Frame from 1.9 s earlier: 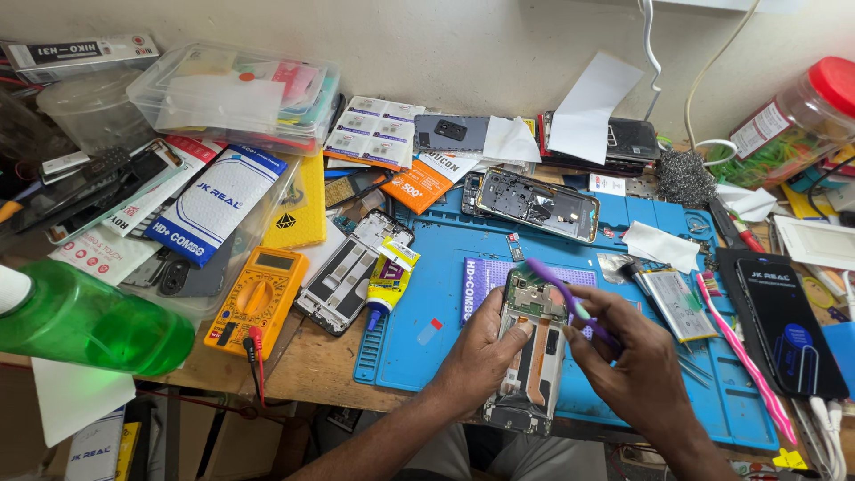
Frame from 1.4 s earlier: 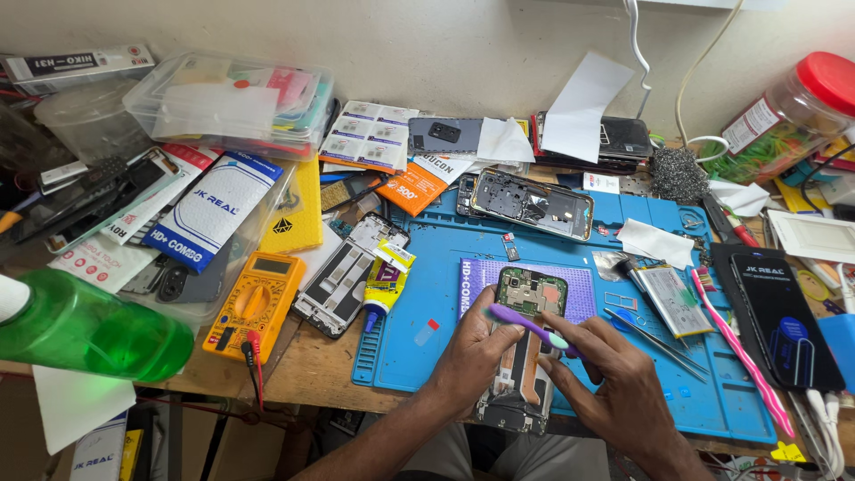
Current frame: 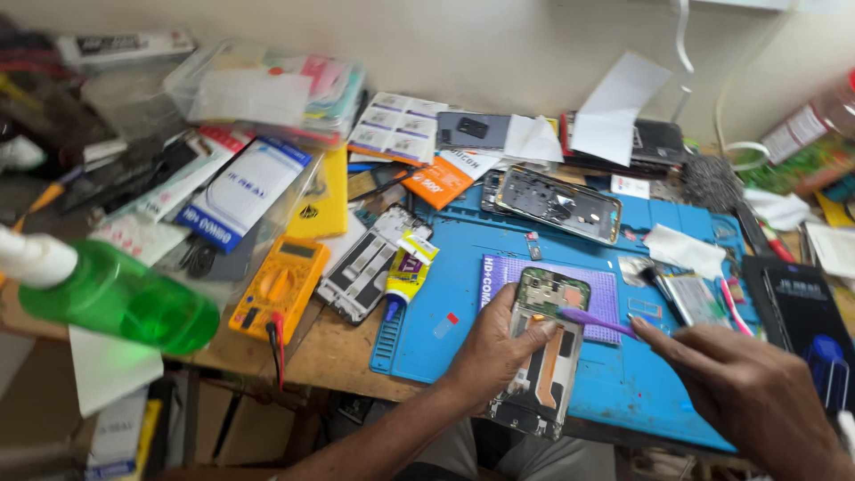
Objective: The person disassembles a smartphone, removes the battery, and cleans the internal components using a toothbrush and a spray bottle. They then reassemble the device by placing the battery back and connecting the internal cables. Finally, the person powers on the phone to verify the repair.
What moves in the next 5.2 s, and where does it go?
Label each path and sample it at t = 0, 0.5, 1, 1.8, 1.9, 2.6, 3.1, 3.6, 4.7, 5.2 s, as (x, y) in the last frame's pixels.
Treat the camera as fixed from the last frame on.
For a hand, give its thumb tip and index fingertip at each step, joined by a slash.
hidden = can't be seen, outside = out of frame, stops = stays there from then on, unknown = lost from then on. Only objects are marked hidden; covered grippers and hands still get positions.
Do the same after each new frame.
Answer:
purple toothbrush: (625, 330) (599, 328) (592, 331) (632, 335) (628, 338) (610, 353) (613, 372) (612, 349) (729, 363) (729, 363)
left hand: (554, 322)/(554, 298) (558, 327)/(557, 303) (561, 334)/(558, 307) (545, 328)/(560, 301) (536, 329)/(559, 299) (550, 319)/(561, 302) (547, 320)/(560, 301) (550, 323)/(561, 303) (533, 338)/(556, 297) (539, 348)/(562, 299)
right hand: (666, 359)/(621, 317) (643, 358)/(602, 318) (658, 365)/(612, 326) (651, 368)/(637, 323) (655, 372)/(634, 326) (643, 394)/(614, 346) (646, 402)/(622, 356) (647, 400)/(627, 352) (575, 325)/(607, 276) (573, 325)/(596, 277)

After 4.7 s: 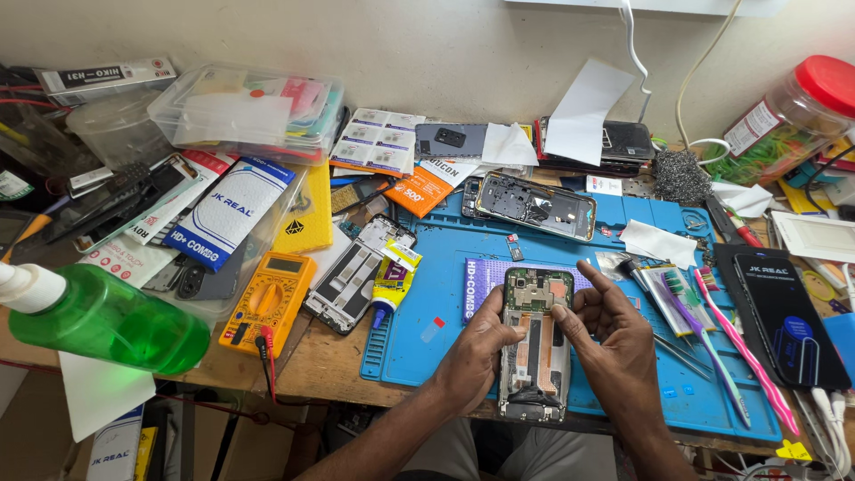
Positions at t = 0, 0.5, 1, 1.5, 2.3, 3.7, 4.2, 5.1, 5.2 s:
opened smartphone with exposed circuit board and copper cable: (537, 345) (539, 347) (538, 341) (533, 338) (531, 337) (527, 336) (522, 335) (519, 341) (519, 341)
left hand: (515, 330)/(535, 289) (520, 338)/(540, 291) (513, 332)/(530, 285) (505, 320)/(532, 282) (505, 316)/(532, 282) (493, 300)/(531, 277) (495, 305)/(531, 276) (516, 310)/(534, 293) (516, 309)/(533, 294)
right hand: (555, 316)/(582, 266) (553, 315)/(572, 268) (549, 307)/(563, 265) (531, 306)/(555, 258) (533, 299)/(547, 259) (539, 303)/(539, 285) (530, 317)/(529, 299) (553, 325)/(532, 300) (553, 325)/(531, 300)

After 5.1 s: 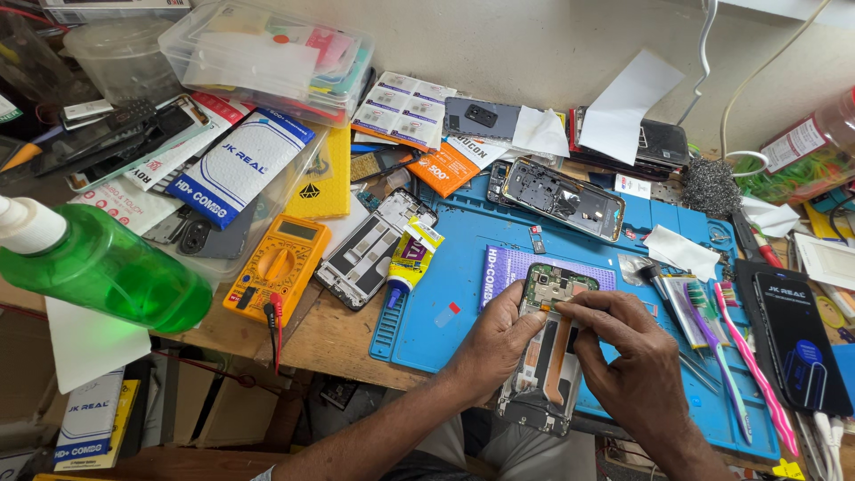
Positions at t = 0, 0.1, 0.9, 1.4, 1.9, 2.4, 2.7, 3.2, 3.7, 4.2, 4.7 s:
opened smartphone with exposed circuit board and copper cable: (548, 349) (548, 349) (545, 350) (549, 351) (553, 320) (635, 298) (558, 336) (544, 336) (544, 336) (544, 336) (532, 323)
flat purple HD+ Combo box: (548, 289) (548, 289) (548, 289) (548, 289) (548, 289) (555, 323) (545, 322) stops
left hand: (543, 313)/(561, 297) (543, 312)/(561, 297) (543, 316)/(560, 299) (546, 326)/(558, 308) (528, 318)/(540, 261) (509, 345)/(520, 258) (486, 367)/(490, 259) (484, 370)/(485, 282) (479, 340)/(483, 283) (487, 345)/(493, 270) (485, 346)/(488, 272)
right hand: (580, 333)/(562, 304) (580, 333)/(561, 305) (572, 323)/(566, 290) (546, 311)/(554, 269) (546, 380)/(595, 288) (642, 370)/(660, 263) (576, 400)/(571, 298) (610, 262)/(607, 243) (603, 229)/(606, 226) (575, 265)/(574, 258) (513, 326)/(511, 309)

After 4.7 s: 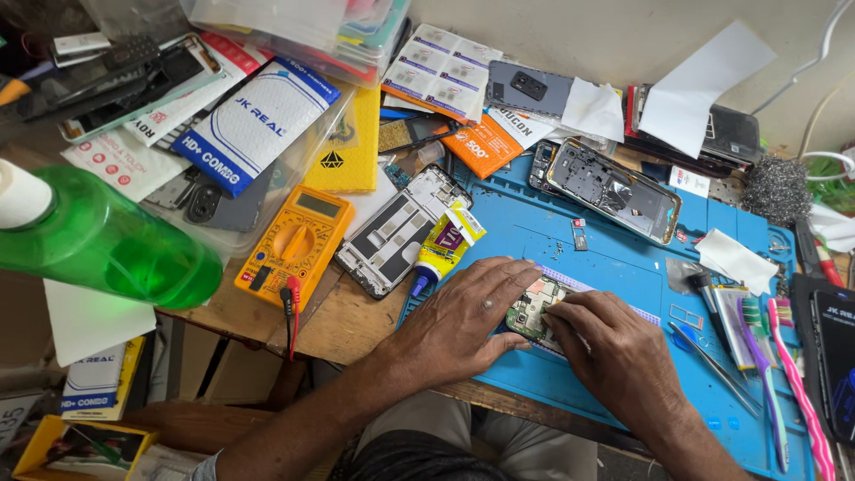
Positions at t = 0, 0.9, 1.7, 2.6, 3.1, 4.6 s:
left hand: (525, 350)/(536, 269) (523, 349)/(536, 285) (525, 349)/(540, 307) (521, 349)/(535, 293) stops
right hand: (555, 329)/(555, 311) (562, 347)/(551, 309) (562, 353)/(554, 312) (574, 332)/(563, 302) (556, 331)/(556, 312) (557, 322)/(560, 306)

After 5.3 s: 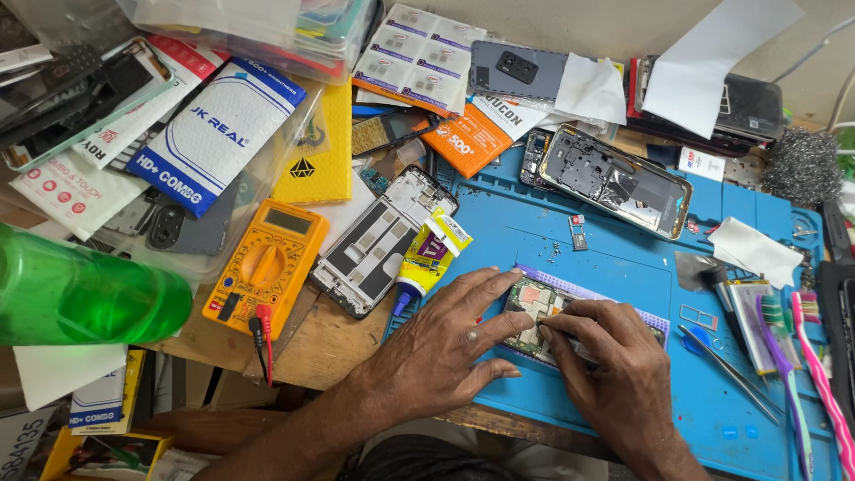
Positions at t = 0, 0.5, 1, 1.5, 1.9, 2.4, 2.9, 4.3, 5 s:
opened smartphone with exposed circuit board and copper cable: (583, 333) (582, 328) (581, 329) (580, 329) (577, 330) (579, 330) (583, 340) (592, 347) (602, 378)
left hand: (514, 381)/(530, 318) (514, 378)/(530, 320) (514, 380)/(527, 317) (515, 381)/(528, 318) (514, 379)/(528, 315) (514, 379)/(527, 315) (517, 377)/(539, 312) (528, 378)/(545, 323) (530, 399)/(545, 334)
right hand: (550, 338)/(553, 318) (548, 334)/(557, 314) (545, 336)/(552, 318) (548, 334)/(554, 315) (558, 341)/(548, 314) (561, 344)/(546, 314) (582, 338)/(572, 313) (601, 353)/(600, 319) (671, 246)/(667, 225)

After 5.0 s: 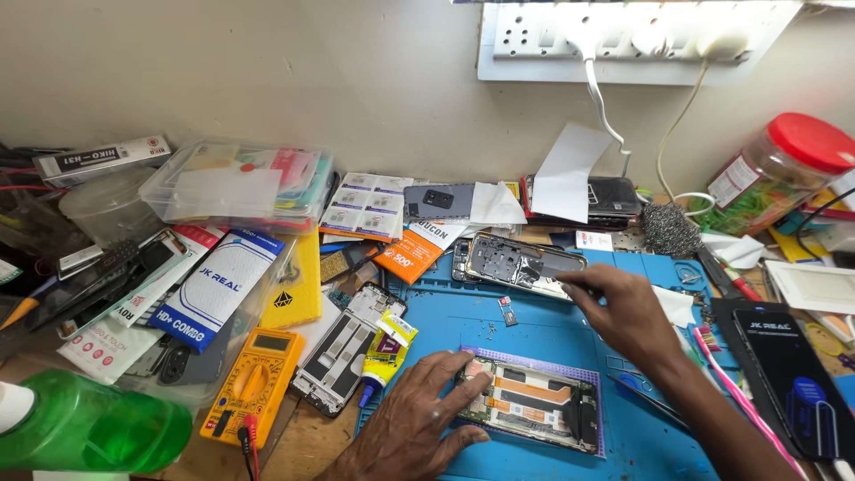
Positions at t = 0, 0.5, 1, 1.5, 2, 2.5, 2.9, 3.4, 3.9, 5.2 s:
opened smartphone with exposed circuit board and copper cable: (529, 402) (523, 389) (517, 375) stops
left hand: (485, 439)/(484, 378) (466, 393)/(460, 344) (457, 412)/(465, 388) (449, 425)/(465, 402) (475, 440)/(481, 405) (463, 422)/(465, 388) (460, 420)/(464, 386) (480, 384)/(485, 381) (484, 394)/(484, 387) (475, 386)/(481, 379)
right hand: (569, 292)/(563, 278) (560, 278)/(554, 270) (529, 403)/(502, 379) (528, 409)/(487, 386) (524, 408)/(486, 387) (519, 415)/(501, 390) (512, 430)/(491, 394) (504, 434)/(491, 396) (510, 423)/(499, 390) (501, 429)/(488, 395)

